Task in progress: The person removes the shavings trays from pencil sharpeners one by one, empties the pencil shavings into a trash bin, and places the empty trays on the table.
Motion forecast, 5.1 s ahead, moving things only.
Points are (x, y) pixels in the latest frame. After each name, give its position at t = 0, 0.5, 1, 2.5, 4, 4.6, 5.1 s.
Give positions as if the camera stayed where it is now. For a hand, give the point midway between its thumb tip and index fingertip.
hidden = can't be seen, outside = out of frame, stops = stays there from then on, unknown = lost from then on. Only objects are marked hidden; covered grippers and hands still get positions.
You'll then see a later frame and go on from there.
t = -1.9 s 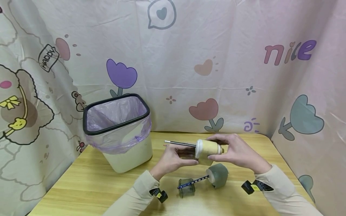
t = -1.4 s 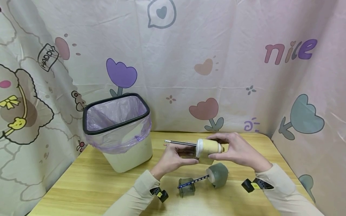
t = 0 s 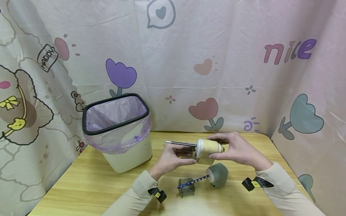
yellow pencil sharpener with black pencil: (209, 151) (216, 147) (221, 144) (237, 146) (238, 149) stops
clear yellowish shavings tray: (198, 156) (193, 153) (189, 152) (177, 151) (172, 148) (166, 140) (154, 129)
left hand: (192, 157) (185, 153) (181, 152) (169, 152) (162, 149) (156, 141) (144, 131)
right hand: (205, 150) (213, 147) (219, 143) (235, 145) (236, 150) (231, 138) (213, 128)

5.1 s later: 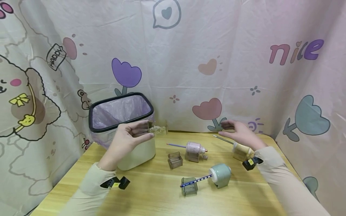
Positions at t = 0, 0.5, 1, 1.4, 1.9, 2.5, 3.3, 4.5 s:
clear yellowish shavings tray: (158, 128) (137, 118) (116, 110) (109, 109) (108, 109) (109, 109) stops
left hand: (148, 129) (125, 119) (105, 112) (96, 111) (95, 109) (99, 109) (103, 109) (103, 108)
right hand: (217, 128) (191, 120) (166, 113) (152, 106) (144, 106) stops

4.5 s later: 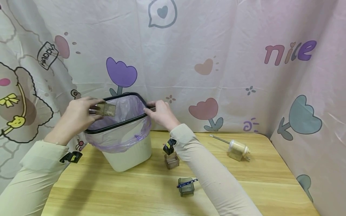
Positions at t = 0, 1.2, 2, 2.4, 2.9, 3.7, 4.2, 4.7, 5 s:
left hand: (98, 108) (95, 108) (100, 109) (99, 110) (99, 110) (101, 111) (100, 109) (101, 112) (104, 112)
right hand: (141, 107) (140, 107) (140, 107) (141, 107) (140, 107) (141, 107) (141, 106) (148, 105) (153, 106)

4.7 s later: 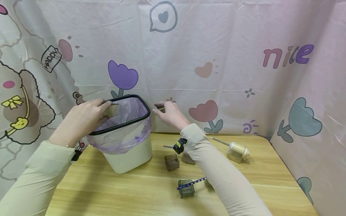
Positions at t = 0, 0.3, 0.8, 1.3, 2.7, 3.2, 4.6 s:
clear yellowish shavings tray: (111, 110) (113, 109) (122, 107) (137, 107) (203, 141) (214, 149) (219, 159)
left hand: (103, 113) (105, 113) (115, 108) (131, 107) (198, 144) (208, 154) (214, 163)
right hand: (149, 107) (153, 107) (164, 108) (180, 109) (219, 123) (228, 129) (237, 139)

